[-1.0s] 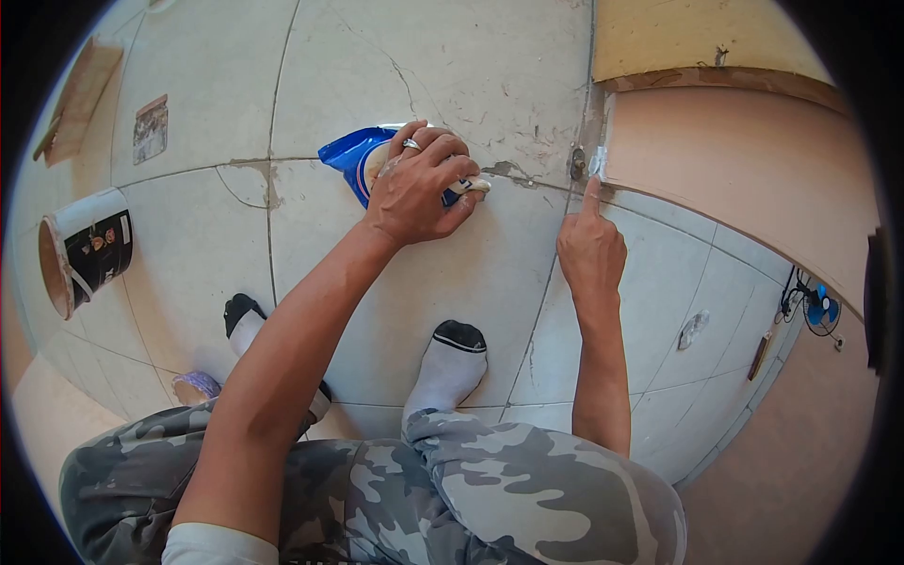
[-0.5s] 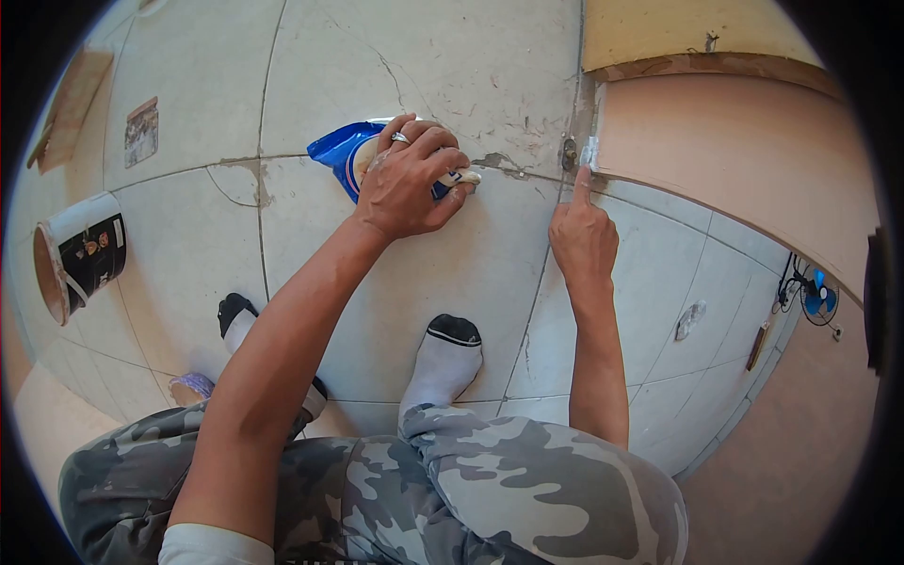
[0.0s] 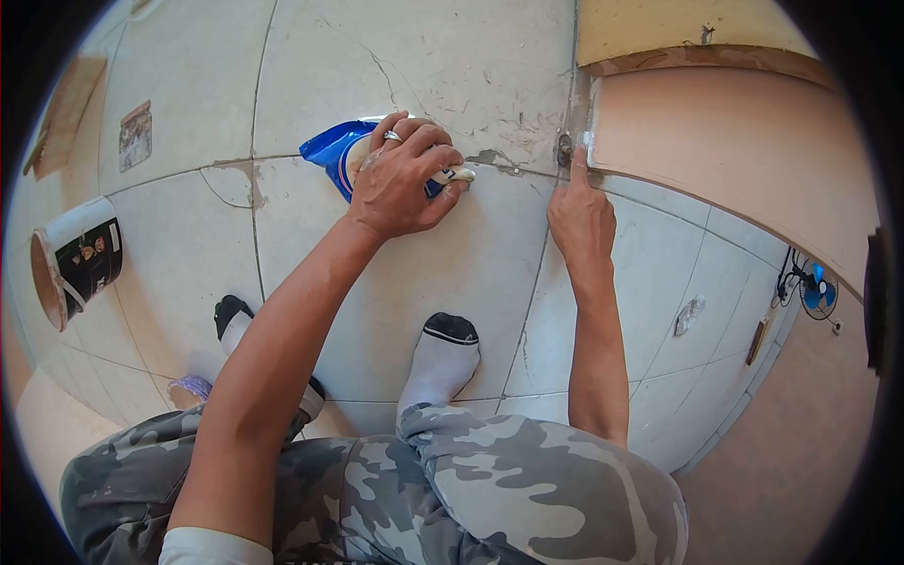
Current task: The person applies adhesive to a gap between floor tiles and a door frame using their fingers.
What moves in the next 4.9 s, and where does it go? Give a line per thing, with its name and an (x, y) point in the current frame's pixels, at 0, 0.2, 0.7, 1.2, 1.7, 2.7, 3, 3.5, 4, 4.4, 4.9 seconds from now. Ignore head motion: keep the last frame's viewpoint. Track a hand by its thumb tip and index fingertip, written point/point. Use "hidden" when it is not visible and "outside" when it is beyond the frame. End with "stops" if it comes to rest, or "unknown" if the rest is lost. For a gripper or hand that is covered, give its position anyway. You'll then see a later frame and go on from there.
right hand: (566, 190)/(584, 151) (567, 211)/(583, 173) (575, 217)/(587, 177) (562, 209)/(580, 177) (565, 201)/(579, 163) (570, 194)/(579, 154) (578, 212)/(580, 172) (594, 217)/(604, 187) (568, 208)/(581, 179) (566, 207)/(577, 170) (580, 210)/(587, 173)

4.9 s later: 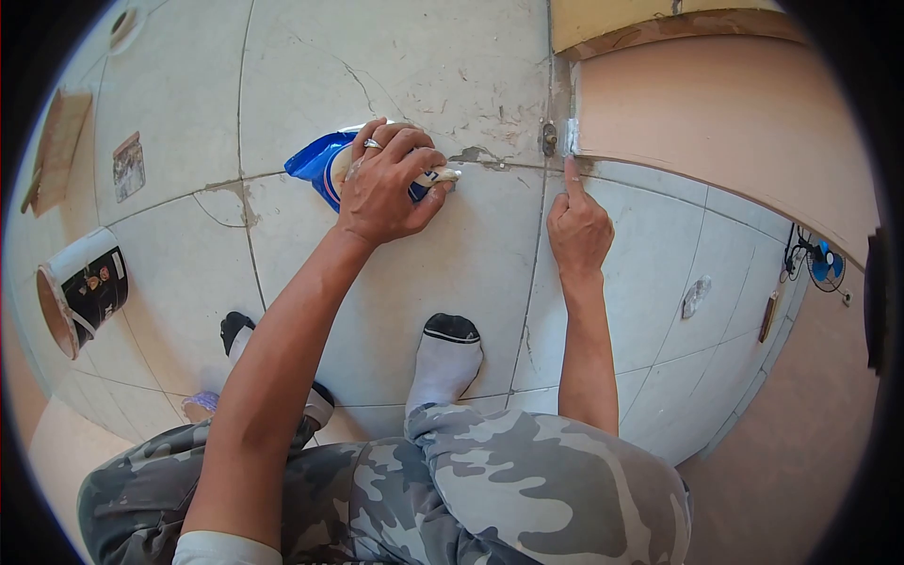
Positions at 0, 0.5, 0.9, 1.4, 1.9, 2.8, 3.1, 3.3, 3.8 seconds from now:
crumpled grey-white rag: (695, 297) (695, 297) (695, 297) (695, 297) (695, 297) (509, 145) (478, 122) (512, 117) hidden
left hand: (441, 183)/(438, 165) (441, 186)/(439, 165) (442, 202)/(443, 161) (380, 169)/(392, 142) (234, 102)/(272, 23) (441, 100)/(503, 130) (377, 44)/(450, 74) outside/(474, 22) unknown
right hand: (570, 198)/(574, 161) (546, 206)/(549, 169) (549, 208)/(526, 166) (580, 257)/(568, 219) (689, 298)/(709, 317) (459, 205)/(478, 128) (409, 186)/(415, 127) (401, 115)/(414, 47) unknown

